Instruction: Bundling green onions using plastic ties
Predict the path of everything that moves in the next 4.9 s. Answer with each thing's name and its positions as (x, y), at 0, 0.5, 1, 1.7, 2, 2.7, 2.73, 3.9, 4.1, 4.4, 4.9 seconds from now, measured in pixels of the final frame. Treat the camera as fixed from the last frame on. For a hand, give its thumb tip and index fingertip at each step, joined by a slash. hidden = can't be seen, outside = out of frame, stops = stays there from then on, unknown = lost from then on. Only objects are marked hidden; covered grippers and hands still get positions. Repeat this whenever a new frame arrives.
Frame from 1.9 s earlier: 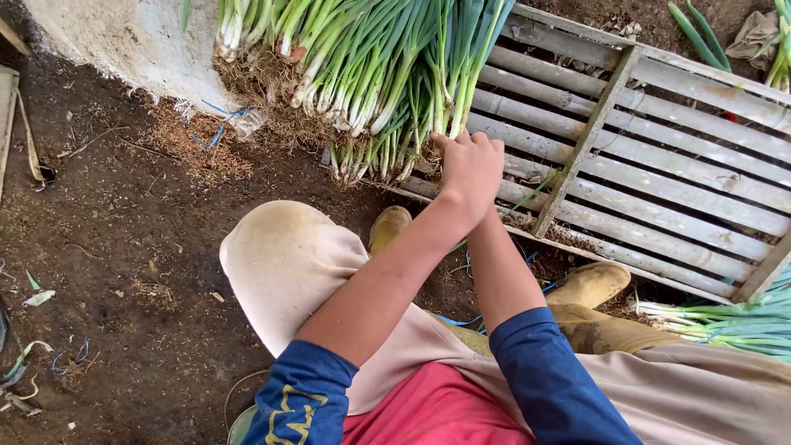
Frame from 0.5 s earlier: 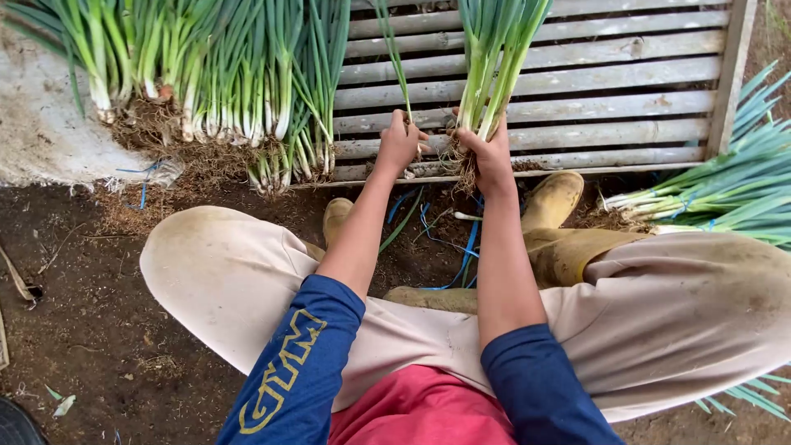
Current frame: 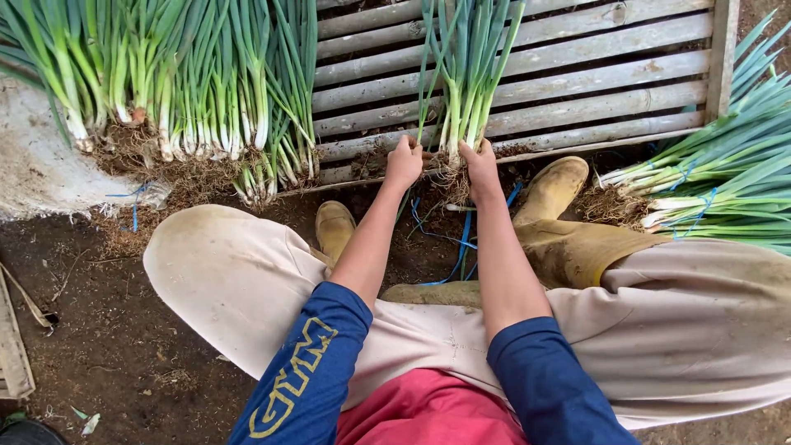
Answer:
bunch of green onions: (468, 84) (467, 94) (467, 95) (470, 95) (470, 97) (469, 101) (469, 101) (529, 55) (541, 46) (508, 70) (488, 103)
left hand: (424, 145)/(422, 147) (452, 143)/(439, 142) (447, 155)/(440, 148) (447, 151)/(451, 136) (453, 151)/(454, 135) (453, 164)/(451, 161) (453, 164)/(451, 161) (520, 85)/(520, 64) (528, 84)/(528, 54) (490, 133)/(492, 129) (472, 150)/(468, 140)
right hand: (456, 141)/(470, 133) (475, 140)/(475, 132) (478, 136)/(478, 131) (453, 151)/(486, 134) (456, 150)/(486, 133) (469, 157)/(491, 136) (470, 158)/(491, 136) (532, 72)/(544, 46) (541, 72)/(566, 39) (495, 119)/(517, 108) (483, 150)/(501, 135)

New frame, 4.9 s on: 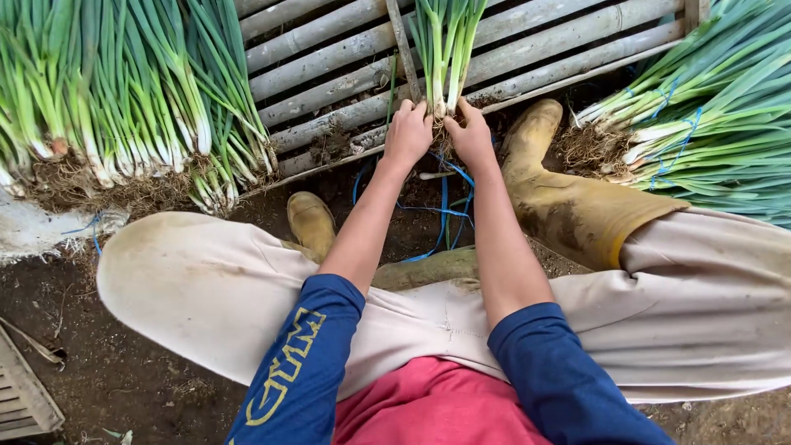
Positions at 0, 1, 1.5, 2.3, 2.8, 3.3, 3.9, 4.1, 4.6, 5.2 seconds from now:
wooden log seat: (433, 269) (441, 276) (454, 280) (441, 279) (423, 295) (417, 273) (407, 275) (409, 279) (414, 259) (414, 259)
blue plastic tie: (435, 210) (435, 210) (435, 210) (435, 210) (435, 210) (435, 210) (423, 216) (419, 214) (402, 176) (292, 24)
left hand: (431, 115)/(426, 105) (395, 264)/(380, 278) (399, 254)/(382, 272) (376, 243)/(361, 279) (360, 262)/(339, 283) (356, 245)/(338, 265) (358, 254)/(340, 266) (365, 256)/(346, 260) (390, 170)/(395, 170) outside
right hand: (442, 114)/(460, 93) (499, 229)/(518, 232) (493, 245)/(527, 251) (475, 220)/(510, 245) (467, 229)/(492, 248) (465, 241)/(482, 242) (456, 200)/(457, 203) (453, 208)/(452, 212) (405, 189)/(405, 190) (361, 94)/(373, 99)

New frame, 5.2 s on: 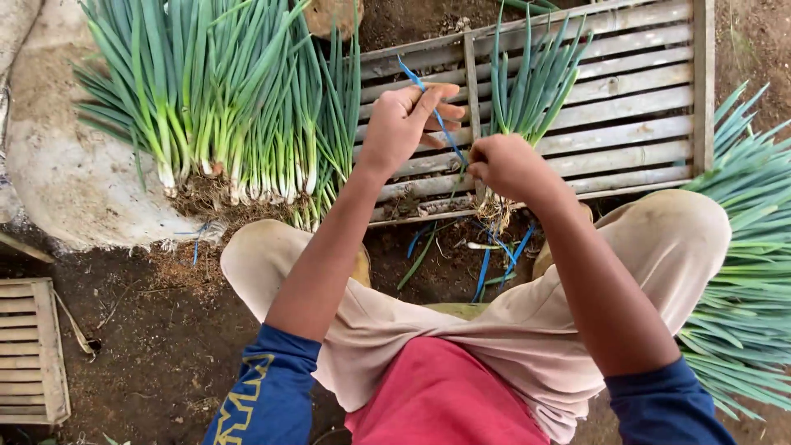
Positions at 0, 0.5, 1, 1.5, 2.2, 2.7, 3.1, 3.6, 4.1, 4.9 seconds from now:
blue plastic tie: (439, 119) (449, 106) (478, 119) (468, 109) (458, 109) (462, 117) (462, 117) (472, 125) (477, 128) (490, 121)
left hand: (442, 94)/(454, 91) (463, 114)/(477, 120) (480, 129)/(487, 131) (459, 115)/(456, 109) (451, 106)/(455, 107) (459, 120)/(457, 116) (455, 119)/(455, 116) (467, 140)/(467, 129) (460, 149)/(468, 144) (463, 165)/(466, 162)
right hand: (470, 168)/(475, 174) (484, 117)/(483, 111) (479, 111)/(481, 103) (463, 106)/(474, 108) (464, 106)/(467, 100) (470, 112)/(474, 110) (472, 106)/(483, 109) (484, 93)/(492, 94) (498, 81)/(507, 81) (520, 67)/(530, 66)

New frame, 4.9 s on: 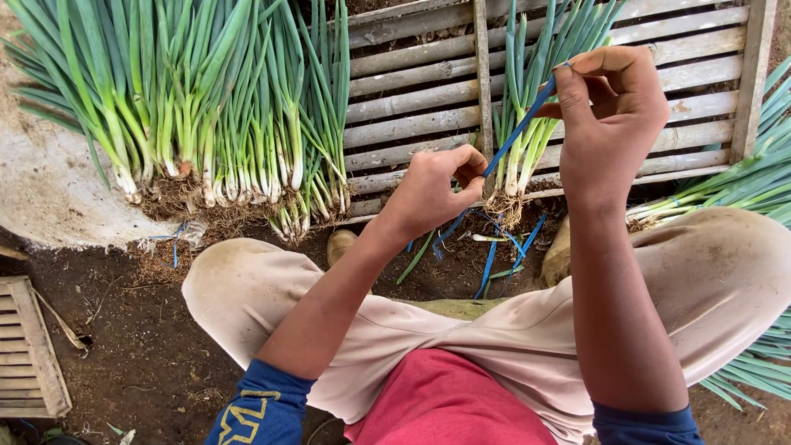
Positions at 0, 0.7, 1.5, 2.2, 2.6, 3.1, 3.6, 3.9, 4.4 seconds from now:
blue plastic tie: (514, 133) (472, 140) (481, 161) (483, 164) (480, 118) (485, 135) (490, 167) (509, 126) (519, 180)
left hand: (477, 182)/(481, 179) (474, 147)/(475, 124) (477, 160)/(475, 158) (476, 164)/(476, 162) (473, 163)/(474, 167) (474, 162)/(476, 168) (466, 164)/(464, 161) (384, 119)/(385, 113) (243, 142)/(246, 141)
right hand: (562, 69)/(577, 71) (487, 134)/(492, 133) (490, 162)/(494, 157) (489, 161)/(495, 164) (487, 161)/(492, 167) (491, 166)/(491, 166) (526, 143)/(524, 145) (631, 117)/(623, 118) outside

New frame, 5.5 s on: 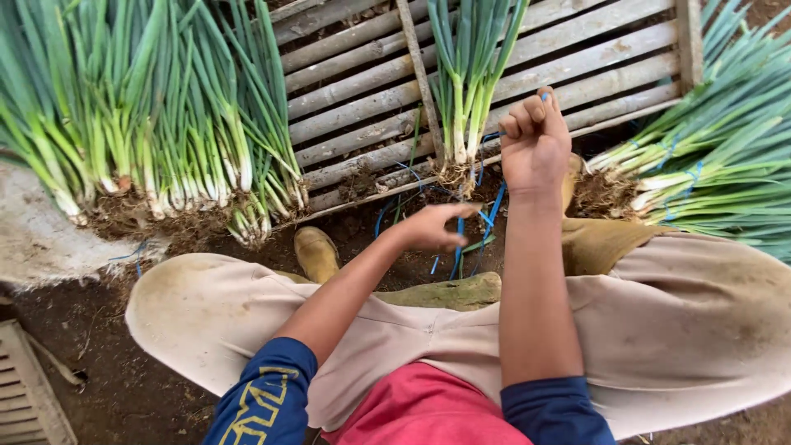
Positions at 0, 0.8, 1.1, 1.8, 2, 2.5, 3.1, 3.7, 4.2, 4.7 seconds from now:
bunch of green onions: (466, 89) (466, 89) (466, 89) (466, 89) (466, 89) (473, 84) (476, 65) (471, 58) (457, 70) (440, 69)
blue plastic tie: (501, 167) (471, 124) (461, 115) (462, 121) (462, 122) (461, 119) (463, 108) (459, 104) (443, 115) (427, 113)
left hand: (461, 235)/(476, 210) (412, 98)/(434, 103) (428, 90)/(446, 98) (436, 105)/(441, 108) (432, 106)/(442, 109) (433, 108)/(443, 113) (455, 105)/(455, 121) (442, 102)/(444, 115) (424, 99)/(425, 107) (415, 109)/(419, 97)
right hand: (546, 96)/(548, 97) (537, 104)/(537, 102) (483, 125)/(489, 119) (488, 130)/(485, 128) (489, 131)/(484, 130) (478, 123)/(476, 127) (457, 113)/(461, 106) (457, 115)/(455, 111) (447, 132)/(441, 128) (440, 121)/(441, 126)

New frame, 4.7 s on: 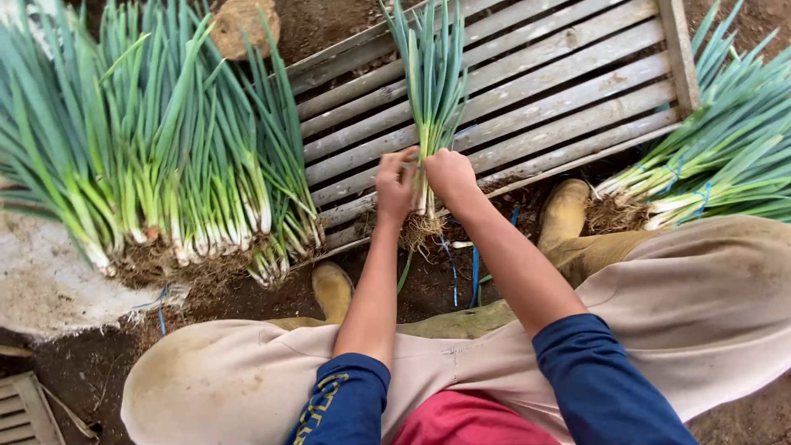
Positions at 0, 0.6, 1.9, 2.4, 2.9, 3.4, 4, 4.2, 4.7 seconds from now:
bunch of green onions: (431, 126) (408, 153) (403, 170) (404, 169) (404, 166) (403, 167) (403, 171) stops
blue plastic tie: (421, 162) (419, 190) (420, 191) (422, 187) (419, 189) (417, 193) (411, 200) stops
left hand: (410, 160)/(412, 148) (422, 192)/(421, 188) (412, 194)/(412, 192) (415, 194)/(414, 193) (417, 193)/(417, 191) (414, 199)/(414, 195) (407, 196)/(413, 197) (409, 201)/(416, 195) (412, 207)/(417, 205)
right hand: (435, 167)/(437, 172) (430, 188)/(432, 191) (428, 190)/(426, 188) (422, 192)/(423, 184) (421, 193)/(421, 188) (423, 188)/(421, 188) (414, 199)/(417, 200) (413, 199)/(417, 201) (417, 201)/(419, 206)

